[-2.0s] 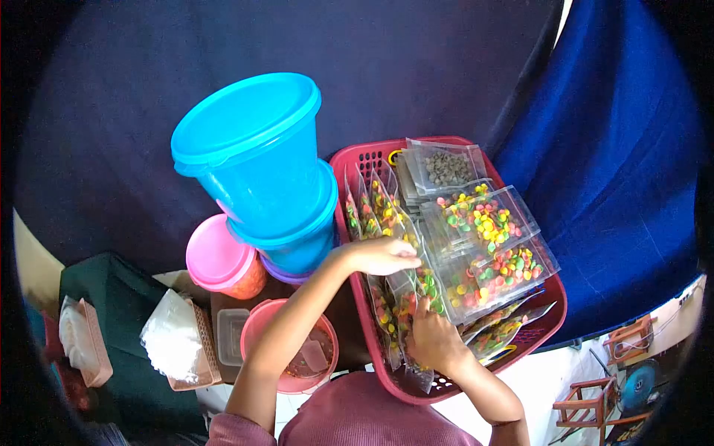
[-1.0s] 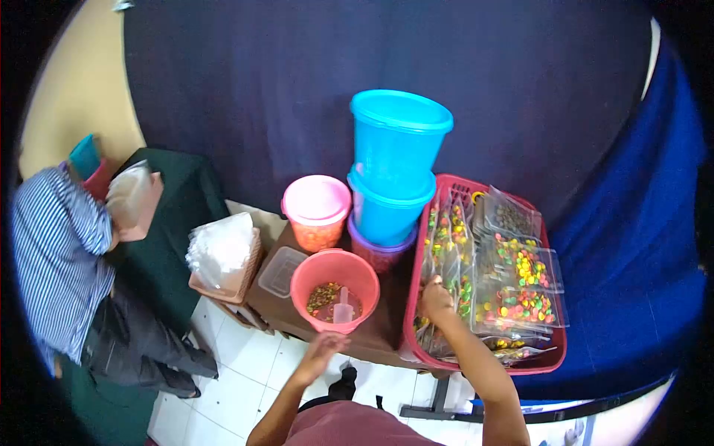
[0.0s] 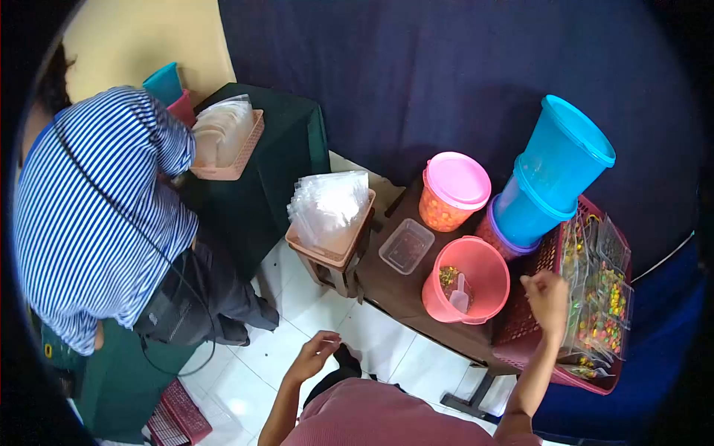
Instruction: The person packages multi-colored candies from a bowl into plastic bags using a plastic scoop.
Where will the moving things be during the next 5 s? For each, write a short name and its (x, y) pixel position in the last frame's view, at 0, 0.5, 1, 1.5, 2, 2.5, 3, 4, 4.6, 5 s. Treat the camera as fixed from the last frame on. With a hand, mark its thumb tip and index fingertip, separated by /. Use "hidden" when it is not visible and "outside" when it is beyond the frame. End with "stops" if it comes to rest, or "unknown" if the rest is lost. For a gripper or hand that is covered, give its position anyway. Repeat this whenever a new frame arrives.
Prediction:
small translucent plastic scoop: (459, 297) (459, 297) (459, 297) (455, 304) (465, 278) (431, 215) (410, 237) (408, 242) stops
round pink lid: (457, 178) (457, 178) (457, 178) (457, 178) (457, 178) (457, 178) (457, 178) (460, 179) (465, 232) (470, 307)
nearly empty pink bucket: (465, 281) (465, 281) (465, 281) (465, 281) (465, 281) (465, 281) (465, 281) (476, 272) (494, 278) (492, 248)
left hand: (336, 344)/(338, 336) (328, 309)/(330, 302) (366, 294)/(366, 288) (403, 261)/(402, 253) (398, 252)/(401, 247) (370, 246)/(371, 240) (364, 244)/(369, 238) (461, 207)/(464, 202) (444, 276)/(453, 268) (418, 344)/(438, 341)
right hand: (528, 278)/(531, 286) (471, 285)/(470, 282) (452, 287)/(454, 285) (451, 278)/(451, 276) (476, 282)/(474, 278) (426, 236)/(436, 229) (385, 258)/(402, 252) (472, 296)/(479, 288) (516, 278)/(516, 278) (514, 293)/(507, 288)

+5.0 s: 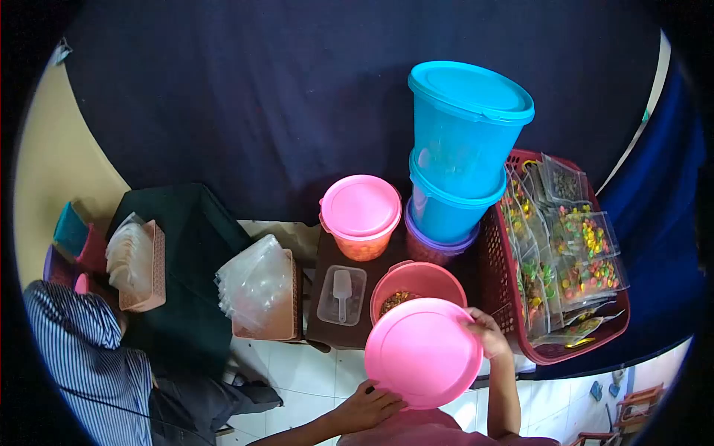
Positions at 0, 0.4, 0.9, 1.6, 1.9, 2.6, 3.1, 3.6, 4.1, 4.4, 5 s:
round pink lid: (424, 352) (428, 321) (420, 306) (423, 298) (422, 298) (417, 302) (415, 299) (411, 304) (409, 308) (421, 299) (426, 304)
nearly empty pink bucket: (416, 290) (416, 290) (416, 290) (431, 287) (432, 287) (425, 278) (427, 264) (419, 272) (422, 291) (436, 283) (440, 286)
left hand: (387, 412)/(405, 402) (391, 359)/(382, 337) (388, 332)/(373, 314) (381, 290)/(381, 273) (400, 264)/(409, 253) (404, 265)/(398, 259) (404, 260)/(396, 263) (406, 260)/(392, 269) (393, 263)/(388, 274) (377, 316)/(384, 319) (423, 245)/(419, 248)
right hand: (467, 318)/(458, 312) (473, 314)/(475, 303) (464, 301)/(466, 295) (458, 324)/(469, 320) (469, 299)/(475, 293) (465, 280)/(468, 284) (449, 250)/(447, 265) (428, 263)/(440, 277) (424, 264)/(439, 266) (462, 281)/(470, 273) (483, 265)/(478, 271)

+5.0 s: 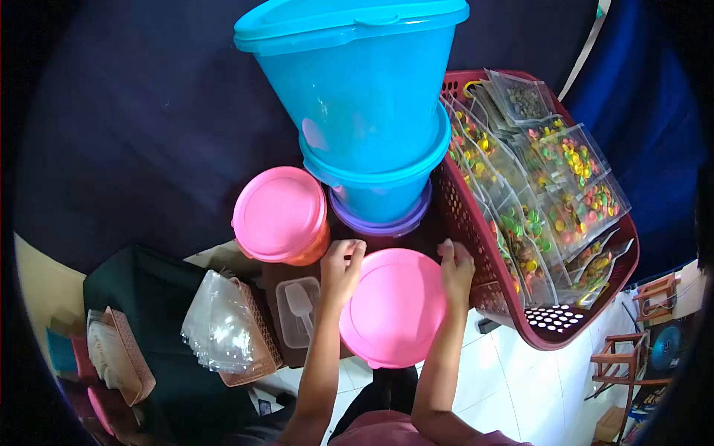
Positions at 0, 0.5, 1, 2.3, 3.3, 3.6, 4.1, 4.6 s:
round pink lid: (393, 308) (396, 305) (394, 305) (381, 336) (167, 377) (171, 397) (161, 399) (175, 264)
nearly empty pink bucket: (393, 310) (397, 304) (395, 304) (380, 352) (183, 367) (186, 379) (179, 382) (196, 273)
pink bucket full of candies: (296, 236) (296, 236) (296, 236) (296, 236) (299, 241) (296, 234) (259, 228) (356, 321)
round pink lid: (279, 213) (279, 213) (279, 213) (279, 213) (276, 212) (280, 213) (238, 214) (339, 322)
left hand: (360, 243)/(358, 245) (380, 245)/(369, 259) (390, 247)/(372, 259) (325, 396)/(306, 335) (206, 426)/(169, 441) (215, 437)/outside (210, 433)/outside (208, 319)/(155, 318)
right hand: (449, 241)/(445, 247) (427, 247)/(432, 266) (420, 251)/(433, 270) (431, 414)/(448, 344) (294, 249)/(318, 248) (292, 237)/(289, 241) (264, 240)/(258, 241) (399, 356)/(384, 341)

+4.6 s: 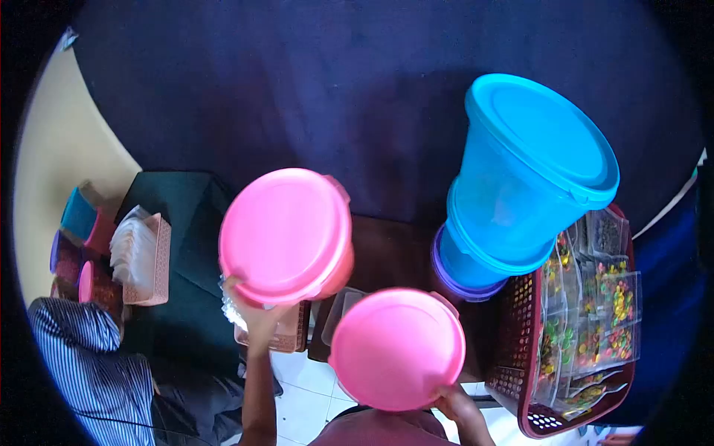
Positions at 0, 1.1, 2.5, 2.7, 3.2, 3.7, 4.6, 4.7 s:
round pink lid: (282, 235) (403, 238) stops
nearly empty pink bucket: (309, 258) (378, 260) stops
pink bucket full of candies: (397, 350) (431, 355) (433, 351) (433, 350) (432, 349) (435, 355) (441, 362) (440, 359)
round pink lid: (397, 348) (443, 352) stops
blue lidded bucket: (532, 163) (532, 163) (523, 174) (522, 175) (499, 168) (338, 168) (380, 197) (382, 193)
left hand: (295, 299)/(239, 272) (429, 256)/(365, 195) (488, 261)/(450, 155) (491, 258)/(456, 159) (470, 258)/(438, 173) (342, 248)/(289, 213) (387, 255)/(360, 229) (396, 263)/(349, 223)
right hand: (428, 393)/(420, 377) (453, 389)/(450, 377) (456, 386)/(446, 378) (457, 387)/(446, 378) (458, 385)/(447, 376) (455, 388)/(448, 379) (454, 395)/(452, 379) (453, 394)/(451, 377)

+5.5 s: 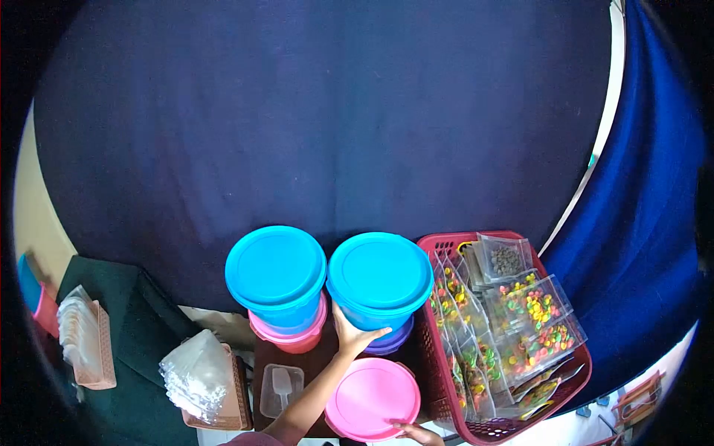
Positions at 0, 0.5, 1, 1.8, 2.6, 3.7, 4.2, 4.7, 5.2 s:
round pink lid: (373, 399) (372, 399) (372, 399) (370, 400) (371, 395) (354, 392) (262, 266) (271, 266) (270, 269)
blue lidded bucket: (379, 283) (390, 278) (381, 286) (376, 298) stops
left hand: (390, 331)/(337, 293) (392, 335)/(344, 291) (390, 338)/(342, 302) (326, 413)/(320, 405) (342, 435)/(347, 432) outside outside outside (218, 445)/(221, 443)
right hand: (398, 426)/(387, 418) (396, 428)/(384, 420) (394, 427)/(385, 419) (388, 426)/(402, 410) (315, 400)/(331, 384) outside/(358, 438) (256, 335)/(245, 320) (268, 320)/(256, 301) (218, 340)/(215, 323)

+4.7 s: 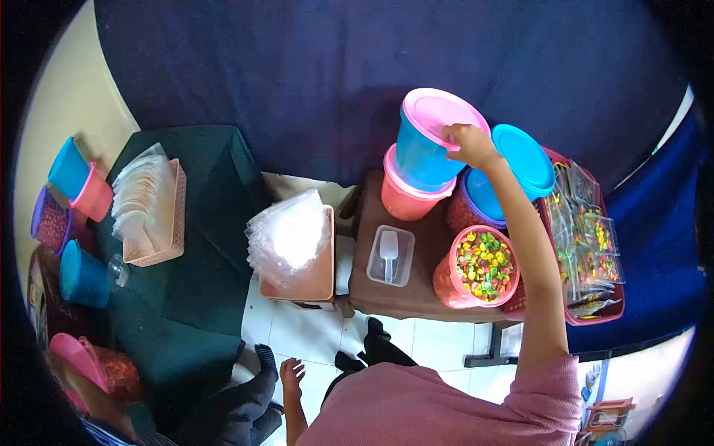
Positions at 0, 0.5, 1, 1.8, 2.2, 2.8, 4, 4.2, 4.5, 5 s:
empty clear plastic bag: hidden hidden hidden hidden (279, 268) (285, 261) (291, 244) (297, 244) (312, 235) (359, 233)
left hand: (293, 362)/(293, 359) (311, 315)/(312, 314) (290, 311)/(293, 311) (275, 287)/(273, 283) (280, 276)/(278, 270) (290, 259)/(288, 253) (289, 250)/(288, 234) (287, 253)/(285, 235) (293, 254)/(295, 230) (339, 258)/(355, 241)
right hand: (452, 158)/(446, 140) (442, 154)/(448, 135) (335, 249)/(334, 248) (274, 285)/(273, 279) (281, 279)/(286, 269) (290, 269)/(292, 257) (291, 239)/(291, 238) (295, 246)/(292, 245) (298, 251)/(298, 249) (353, 262)/(360, 240)

